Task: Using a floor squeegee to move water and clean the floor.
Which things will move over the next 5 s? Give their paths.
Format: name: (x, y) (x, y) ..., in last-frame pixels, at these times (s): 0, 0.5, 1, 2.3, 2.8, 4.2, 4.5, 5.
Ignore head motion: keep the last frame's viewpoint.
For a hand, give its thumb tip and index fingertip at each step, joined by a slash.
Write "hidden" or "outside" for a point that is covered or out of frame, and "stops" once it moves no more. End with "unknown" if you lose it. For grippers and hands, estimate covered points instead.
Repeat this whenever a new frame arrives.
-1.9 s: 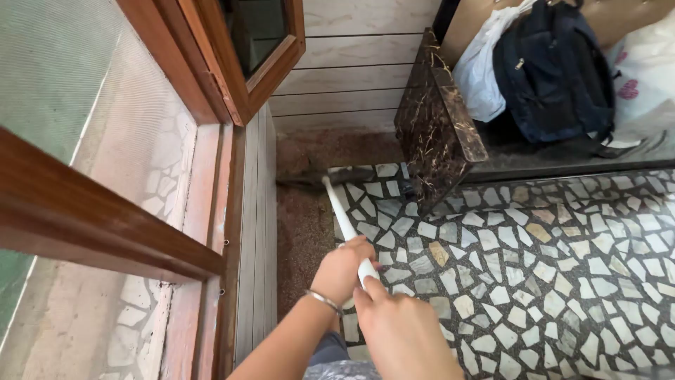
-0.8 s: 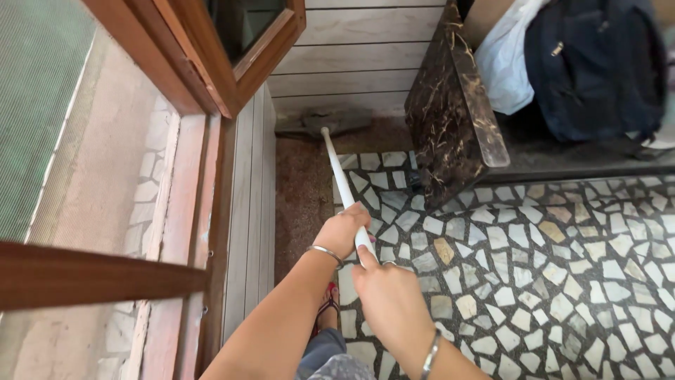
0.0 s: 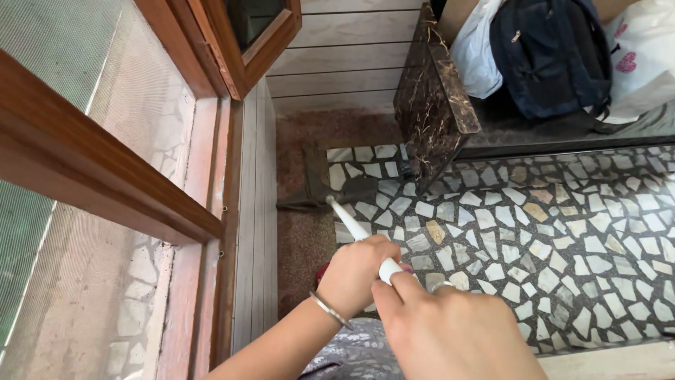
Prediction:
floor squeegee with white handle and grey cloth: (351, 225) (323, 147) (316, 140) (330, 247) (460, 154) (329, 175) (338, 179) (388, 213)
left hand: (408, 270)/(389, 269) (353, 184)/(344, 186) (347, 178)/(341, 176) (361, 293)/(353, 281) (423, 189)/(438, 172) (355, 224)/(358, 200) (373, 232)/(373, 216) (451, 266)/(437, 261)
right hand: (409, 317)/(404, 291) (357, 207)/(352, 199) (353, 197)/(352, 195) outside/(375, 378) (651, 136)/(605, 124) (346, 236)/(360, 250) (361, 240)/(372, 251) (449, 275)/(463, 294)

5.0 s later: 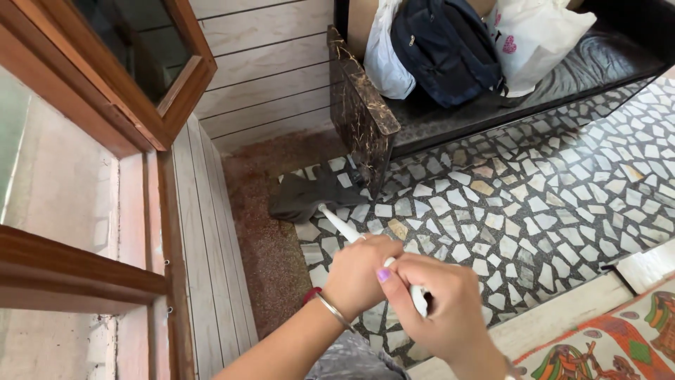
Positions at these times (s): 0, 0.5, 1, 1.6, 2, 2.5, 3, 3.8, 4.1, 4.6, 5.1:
floor squeegee with white handle and grey cloth: (342, 227) (319, 198) (288, 167) (307, 159) (302, 176) (279, 180) (260, 183) (240, 261) (237, 239) (219, 164) (141, 171)
left hand: (403, 269)/(392, 265) (354, 258)/(357, 251) (319, 214)/(321, 207) (335, 194)/(336, 190) (349, 199)/(342, 195) (325, 202)/(319, 197) (304, 187)/(300, 188) (273, 237)/(270, 250) (269, 233)/(266, 235) (231, 183)/(219, 190) (104, 352)/outside
right hand: (383, 274)/(397, 289) (342, 279)/(351, 284) (288, 223)/(297, 224) (339, 199)/(331, 190) (364, 194)/(354, 190) (351, 209)/(337, 202) (340, 175)/(324, 175) (324, 212)/(310, 222) (312, 181)/(308, 187) (215, 110)/(224, 124) (33, 124)/(90, 145)

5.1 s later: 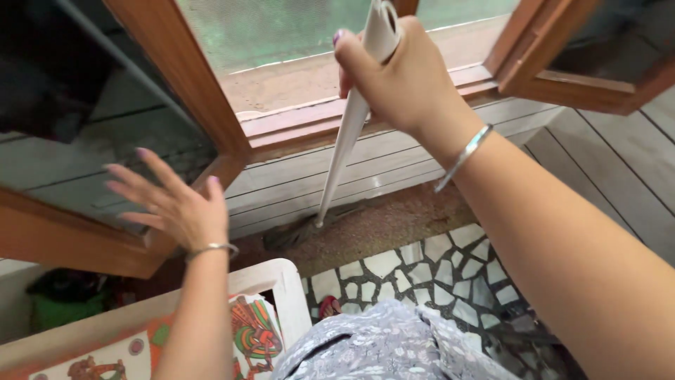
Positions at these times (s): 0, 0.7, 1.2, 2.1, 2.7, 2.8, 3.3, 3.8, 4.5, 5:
floor squeegee with white handle and grey cloth: (345, 142) (329, 151) (402, 201) (194, 269) (280, 257) (286, 256) (241, 283) (181, 270) (348, 256) (334, 299)
left hand: (216, 180)/(140, 154) (175, 188)/(85, 159) (395, 246)/(389, 195) (235, 275)/(225, 277) (324, 265)/(310, 276) (327, 264)/(315, 276) (284, 275)/(273, 289) (245, 277)/(236, 258) (360, 260)/(357, 248) (381, 323)/(369, 314)
right hand: (337, 40)/(347, 88) (337, 24)/(343, 52) (399, 100)/(431, 137) (74, 202)/(151, 242) (194, 184)/(206, 184) (191, 191)/(217, 199) (76, 238)/(115, 254) (84, 370)/(168, 344) (344, 298)/(366, 313) outside

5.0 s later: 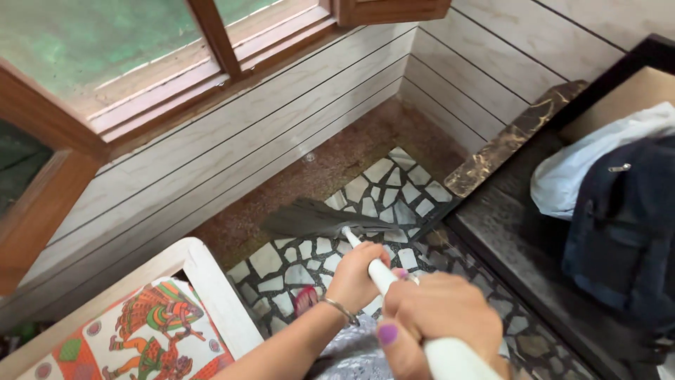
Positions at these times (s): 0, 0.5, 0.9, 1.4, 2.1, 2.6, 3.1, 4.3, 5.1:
floor squeegee with white handle and grey cloth: (356, 244) (346, 233) (349, 185) (359, 168) outside (636, 375) (415, 317) (375, 227) (371, 251)
left hand: (397, 273)/(385, 267) (379, 266)/(365, 262) (379, 224)/(368, 219) (391, 214)/(389, 199) (429, 378)/outside (547, 335)/(612, 308) (446, 323)/(446, 321) (417, 265)/(413, 263) (417, 282)/(410, 280)
right hand: (380, 318)/(411, 337) (347, 323)/(387, 350) (356, 245)/(375, 263) (385, 215)/(387, 223) outside outside outside (442, 301)/(436, 287) (448, 344)/(440, 314)

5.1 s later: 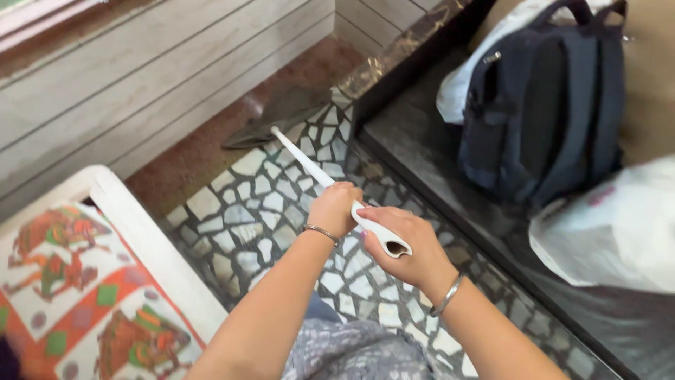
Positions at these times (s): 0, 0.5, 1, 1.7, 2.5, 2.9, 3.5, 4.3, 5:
floor squeegee with white handle and grey cloth: (313, 171) (355, 260) (346, 263) (287, 188) (369, 269) (454, 326) (308, 298) outside (346, 279)
left hand: (364, 209)/(358, 208) (418, 284)/(408, 281) (416, 277)/(404, 281) (327, 216)/(326, 214) (417, 297)/(417, 288) (527, 349)/(518, 344) (370, 305)/(370, 303) outside (398, 301)/(384, 312)
right hand: (366, 240)/(363, 216) (461, 375)/(446, 333) (452, 361)/(434, 332) (343, 252)/(333, 232) outside/(471, 351) outside outside/(400, 354) outside outside

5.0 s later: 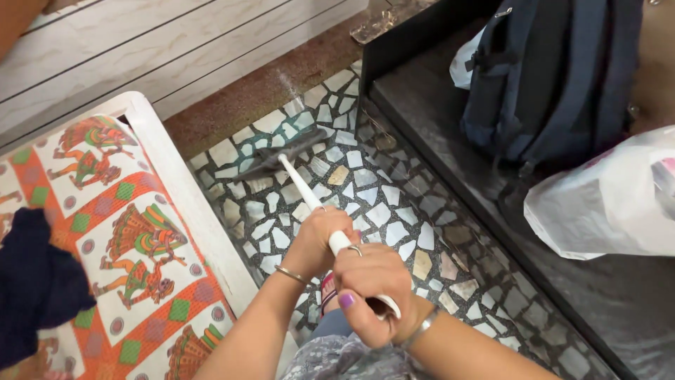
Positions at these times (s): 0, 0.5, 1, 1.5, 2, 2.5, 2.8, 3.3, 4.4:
floor squeegee with white handle and grey cloth: (308, 196) (293, 144) (293, 166) (308, 226) (321, 214) (327, 132) (329, 130) (372, 193) (394, 226)
left hand: (360, 236)/(346, 242) (329, 190)/(320, 192) (328, 215)/(322, 216) (353, 278)/(346, 277) (369, 262)/(358, 260) (358, 180)/(352, 179) (356, 178)/(351, 176) (398, 229)/(393, 228) (428, 265)/(421, 264)
right hand: (344, 294)/(361, 301) (306, 206)/(318, 217) (304, 247)/(320, 256) (328, 363)/(348, 375) (358, 319)/(372, 335) (349, 183)/(355, 199) (343, 178)/(350, 194) (420, 267)/(427, 280) (474, 330)/(474, 342)

